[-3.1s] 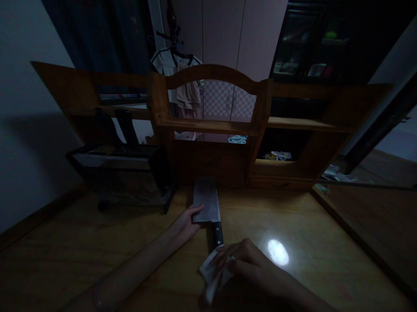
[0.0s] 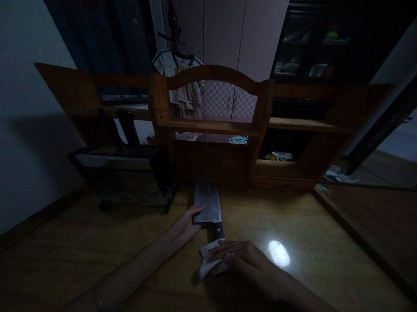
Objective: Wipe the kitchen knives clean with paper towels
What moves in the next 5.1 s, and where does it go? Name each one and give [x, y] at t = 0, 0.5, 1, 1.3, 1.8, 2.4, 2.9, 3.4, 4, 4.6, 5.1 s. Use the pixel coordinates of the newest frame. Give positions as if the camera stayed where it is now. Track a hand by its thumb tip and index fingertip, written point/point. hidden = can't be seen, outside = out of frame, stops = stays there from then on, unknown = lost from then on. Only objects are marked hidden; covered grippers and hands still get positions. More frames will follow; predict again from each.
white paper towel: [212, 258] [233, 233] [212, 255] [221, 276] [220, 228] [218, 270] [224, 218] [219, 235] [222, 290] [213, 227] [227, 274]
right hand: [229, 256]/[211, 270] [249, 229]/[236, 234] [227, 260]/[207, 267] [234, 263]/[226, 289] [234, 241]/[222, 226] [232, 257]/[215, 264] [239, 230]/[230, 216] [226, 247]/[216, 235] [231, 253]/[226, 270] [221, 262]/[211, 237] [229, 255]/[229, 281]

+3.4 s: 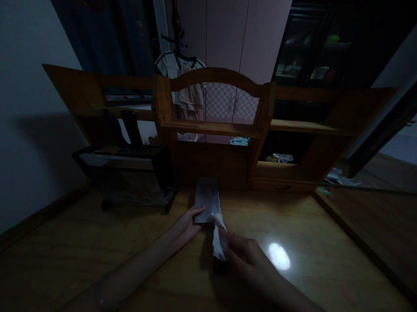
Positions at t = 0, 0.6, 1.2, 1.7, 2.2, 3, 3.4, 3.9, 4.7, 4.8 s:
white paper towel: [220, 236] [222, 291] [213, 227] [227, 275] [216, 225] [226, 280] [219, 229] [216, 237] [230, 247] [227, 223]
right hand: [227, 248]/[216, 235] [231, 254]/[226, 271] [221, 263]/[212, 237] [230, 256]/[229, 281] [221, 261]/[214, 233] [231, 254]/[229, 285] [231, 252]/[224, 225] [223, 271]/[212, 246] [238, 237]/[228, 244] [239, 232]/[229, 222]

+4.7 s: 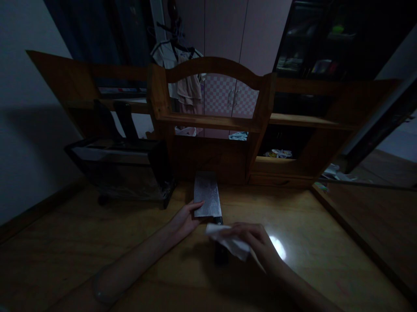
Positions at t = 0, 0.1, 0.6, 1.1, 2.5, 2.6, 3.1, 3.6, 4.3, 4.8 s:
steel cleaver with black handle: [209, 209] [208, 207] [208, 204] [210, 208] [209, 209] [209, 208] [209, 209] [201, 205] [208, 206] [212, 206]
white paper towel: [227, 240] [224, 217] [214, 225] [215, 251] [215, 244] [215, 251] [224, 240] [213, 234] [229, 215] [226, 221]
left hand: [205, 203]/[207, 198] [205, 203]/[207, 198] [205, 204]/[206, 200] [205, 203]/[206, 197] [204, 203]/[206, 198] [204, 203]/[206, 197] [205, 203]/[206, 198] [196, 195]/[199, 193] [203, 198]/[207, 194] [208, 200]/[214, 197]
right hand: [236, 231]/[225, 237] [236, 226]/[226, 216] [221, 255]/[211, 229] [222, 256]/[211, 266] [223, 248]/[213, 259] [223, 249]/[214, 264] [231, 234]/[222, 235] [223, 244]/[210, 235] [239, 222]/[232, 216] [232, 220]/[224, 209]

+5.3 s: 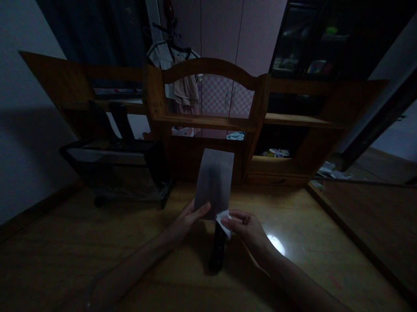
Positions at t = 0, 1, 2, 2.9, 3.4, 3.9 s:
white paper towel: [224, 223] [214, 222] [229, 224] [234, 200] [219, 215] [210, 220]
right hand: [225, 221]/[220, 215] [229, 240]/[218, 225] [232, 218]/[228, 202] [240, 213]/[243, 192] [231, 224]/[228, 203] [227, 232]/[215, 219]

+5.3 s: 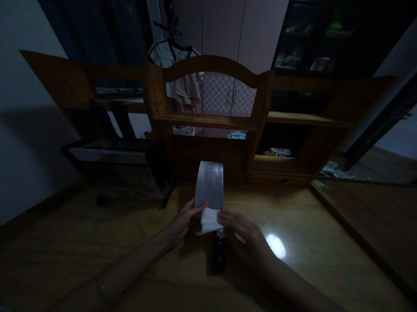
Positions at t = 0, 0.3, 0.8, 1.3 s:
steel cleaver with black handle: [210, 203] [210, 203] [206, 211] [192, 221]
white paper towel: [210, 221] [211, 221] [225, 217] [221, 222]
left hand: [208, 203]/[209, 201] [208, 203]/[209, 200] [201, 192]/[207, 194] [183, 187]/[186, 208]
right hand: [230, 232]/[217, 221] [232, 233]/[218, 220] [239, 226]/[230, 221] [236, 229]/[226, 224]

